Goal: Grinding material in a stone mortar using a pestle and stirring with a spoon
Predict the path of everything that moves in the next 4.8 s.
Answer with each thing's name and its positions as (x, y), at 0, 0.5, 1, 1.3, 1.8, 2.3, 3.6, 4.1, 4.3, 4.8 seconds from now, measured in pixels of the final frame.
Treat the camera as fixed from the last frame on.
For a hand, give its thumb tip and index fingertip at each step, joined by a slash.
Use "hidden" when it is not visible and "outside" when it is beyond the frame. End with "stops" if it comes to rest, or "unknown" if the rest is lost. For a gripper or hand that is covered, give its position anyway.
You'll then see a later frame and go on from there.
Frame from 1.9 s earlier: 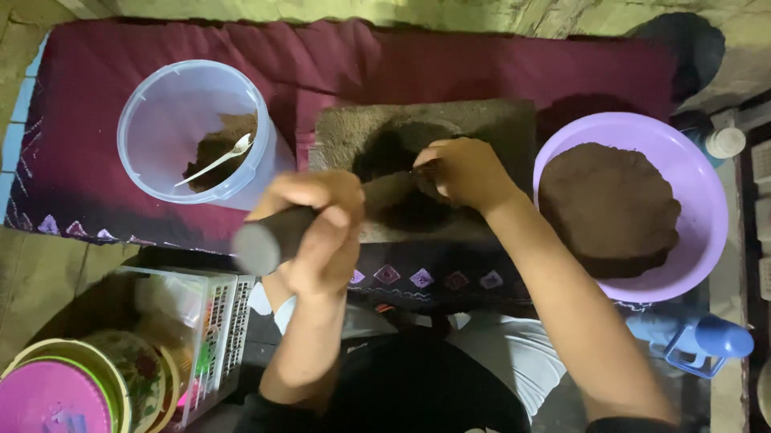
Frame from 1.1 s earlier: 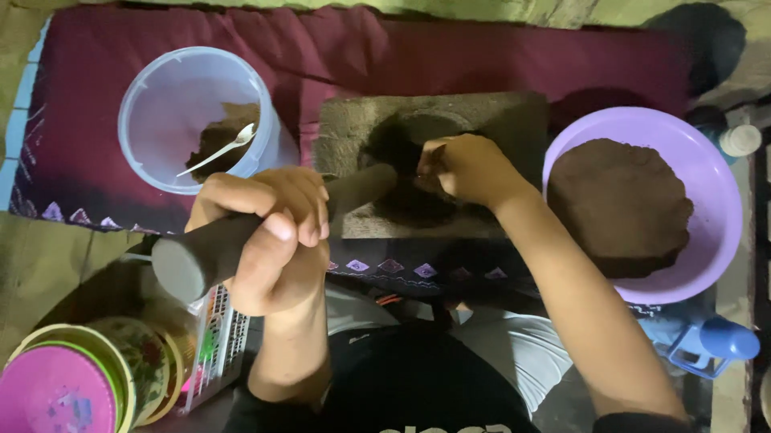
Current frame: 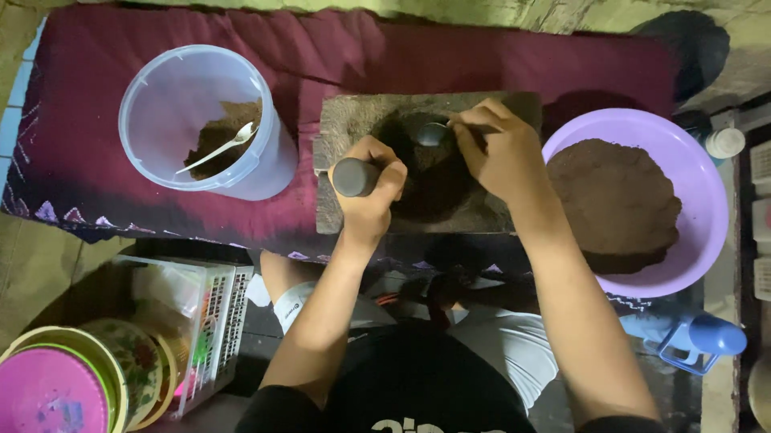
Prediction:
dark stone pestle: (376, 180) (365, 216) (334, 213) (351, 205) (331, 233) (321, 211) (376, 185) (426, 212) (374, 201) (353, 177)
metal spoon: (451, 126) (461, 153) (443, 168) (438, 153) (438, 164) (449, 157) (456, 143) (458, 146) (461, 144) (460, 151)
left hand: (403, 162)/(397, 177) (389, 196)/(376, 205) (349, 193)/(345, 220) (365, 199)/(356, 217) (370, 227)/(348, 230) (295, 180)/(294, 192) (414, 173)/(405, 190) (467, 212)/(453, 216) (417, 198)/(411, 201) (375, 160)/(366, 173)
right hand: (455, 125)/(451, 127) (461, 152)/(448, 148) (450, 159)/(442, 158) (445, 152)/(435, 153) (438, 160)/(436, 167) (445, 147)/(443, 150) (455, 149)/(449, 144) stops

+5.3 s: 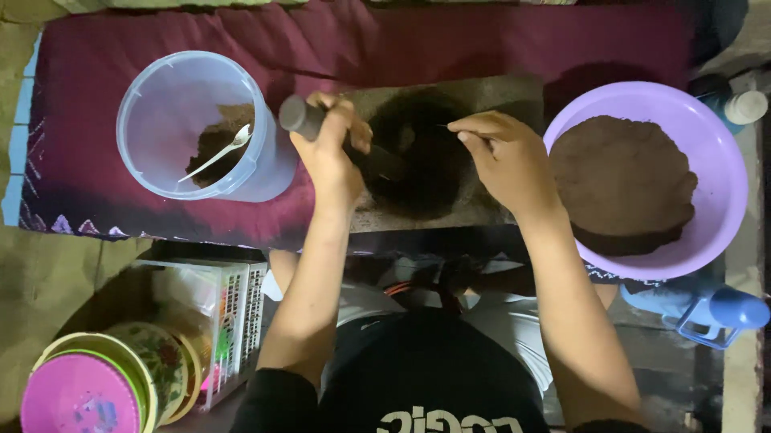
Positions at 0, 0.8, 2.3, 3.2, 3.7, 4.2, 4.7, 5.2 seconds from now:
dark stone pestle: (341, 140) (323, 130) (325, 133) (332, 162) (350, 169) (298, 214) (341, 190) (360, 185)
metal spoon: (455, 127) (432, 183) (441, 192) (436, 136) (435, 131) (432, 160) (433, 132) (443, 136)
left hand: (353, 110)/(337, 113) (320, 84)/(317, 102) (321, 86)/(318, 110) (368, 141)/(356, 151) (378, 146)/(369, 154) (302, 217)/(285, 219) (376, 168)/(362, 173) (398, 171)/(392, 179)
right hand: (464, 129)/(454, 125) (438, 178)/(424, 187) (459, 192)/(444, 201) (436, 135)/(440, 136) (439, 122)/(428, 120) (436, 156)/(421, 160) (440, 131)/(437, 130) (445, 128)/(441, 127)

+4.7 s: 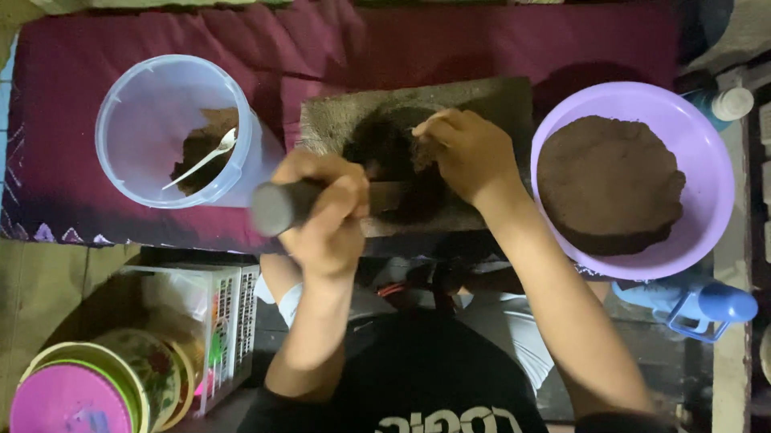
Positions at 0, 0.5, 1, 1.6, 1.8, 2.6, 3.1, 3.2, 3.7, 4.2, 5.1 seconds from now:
dark stone pestle: (325, 202) (345, 195) (350, 197) (350, 196) (374, 197) (346, 195) (346, 201) (331, 216) (329, 206) (325, 221) (353, 208)
metal spoon: (422, 135) (432, 138) (437, 122) (440, 133) (437, 130) (441, 132) (433, 133) (432, 132) (435, 125) (416, 156) (432, 127)
left hand: (361, 179)/(347, 184) (384, 180)/(378, 189) (381, 180)/(376, 188) (392, 169)/(381, 188) (407, 172)/(398, 184) (392, 189)/(382, 195) (353, 200)/(350, 197) (300, 213)/(294, 212) (291, 186)/(285, 198) (362, 207)/(357, 209) (388, 187)/(380, 190)
right hand: (429, 134)/(425, 133) (434, 130)/(430, 129) (431, 128)/(445, 137) (434, 130)/(439, 132) (436, 129)/(435, 127) (438, 128)/(437, 130) (435, 130)/(428, 132) (433, 131)/(430, 135) (438, 126)/(433, 126) (423, 149)/(420, 155) (437, 125)/(429, 132)

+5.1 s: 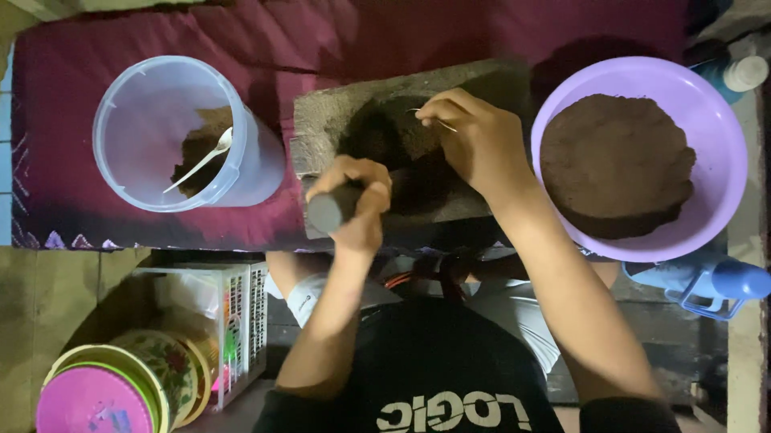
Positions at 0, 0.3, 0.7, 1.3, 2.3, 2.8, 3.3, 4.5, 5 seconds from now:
dark stone pestle: (349, 202) (333, 204) (327, 208) (290, 202) (341, 193) (335, 203) (276, 208) (325, 196) (353, 210)
metal spoon: (428, 115) (429, 116) (424, 121) (415, 136) (402, 128) (396, 145) (409, 130) (401, 119) (395, 132)
left hand: (383, 179)/(376, 183) (377, 192)/(367, 185) (377, 190)/(361, 192) (309, 194)/(294, 199) (373, 174)/(362, 183) (368, 188)/(358, 197) (291, 194)/(264, 197) (351, 184)/(341, 187) (375, 200)/(369, 201)
right hand: (433, 113)/(424, 121) (434, 113)/(425, 117) (436, 115)/(423, 119) (420, 142)/(425, 149) (401, 128)/(392, 134) (403, 144)/(401, 148) (423, 141)/(409, 144) (396, 110)/(410, 124) (385, 133)/(405, 141)

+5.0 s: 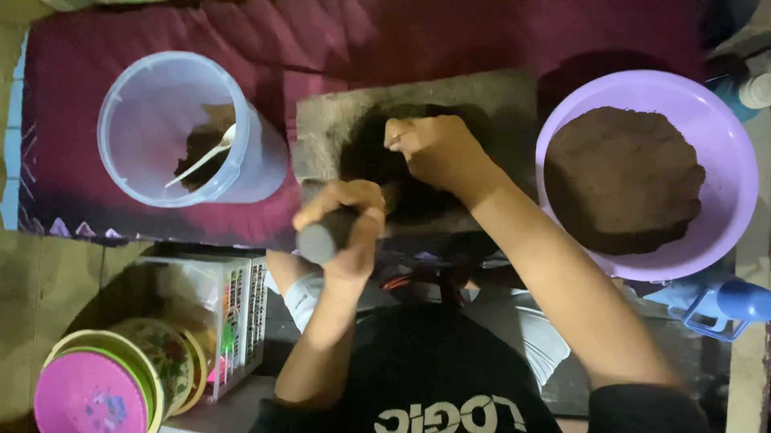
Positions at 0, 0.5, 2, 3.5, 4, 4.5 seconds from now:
dark stone pestle: (347, 221) (346, 212) (339, 227) (331, 237) (325, 210) (319, 221)
metal spoon: (395, 142) (405, 117) (414, 110) (410, 137) (417, 121) (419, 118)
left hand: (369, 212)/(363, 213) (378, 185)/(368, 199) (373, 207)/(360, 218) (354, 219)/(355, 221) (343, 196)/(335, 206) (337, 199)/(334, 213)
right hand: (385, 143)/(405, 151) (400, 114)/(403, 115) (414, 123)/(409, 123) (403, 134)/(404, 137) (415, 121)/(416, 122) (423, 114)/(414, 109)

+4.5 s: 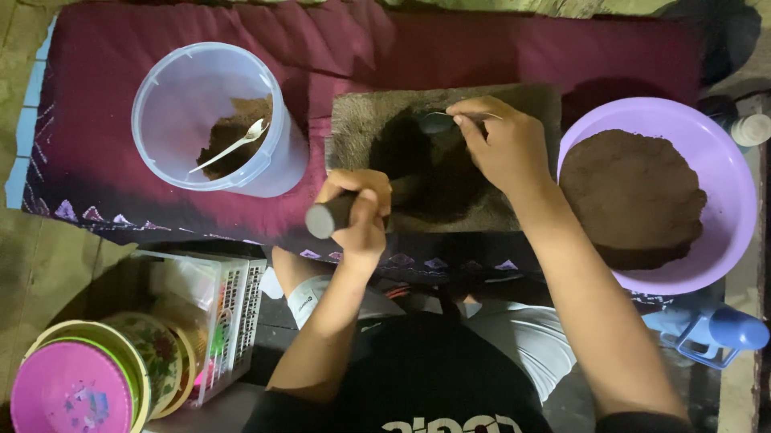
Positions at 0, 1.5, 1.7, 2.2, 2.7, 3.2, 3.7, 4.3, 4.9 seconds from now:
dark stone pestle: (359, 204) (381, 190) (369, 183) (387, 184) (391, 186) (386, 173) (405, 181) (365, 181) (377, 190)
left hand: (379, 184)/(373, 198) (413, 187)/(397, 190) (412, 182)/(399, 181) (430, 179)/(421, 184) (417, 176)/(416, 183) (415, 156)/(408, 162) (433, 166)/(429, 178) (403, 164)/(396, 173) (417, 184)/(412, 186)
right hand: (459, 114)/(451, 110) (453, 128)/(453, 129) (452, 128)/(451, 126) (453, 130)/(450, 129) (456, 123)/(460, 135) (454, 118)/(463, 135) (457, 127)/(458, 125) (459, 121)/(466, 131) (457, 125)/(454, 128)

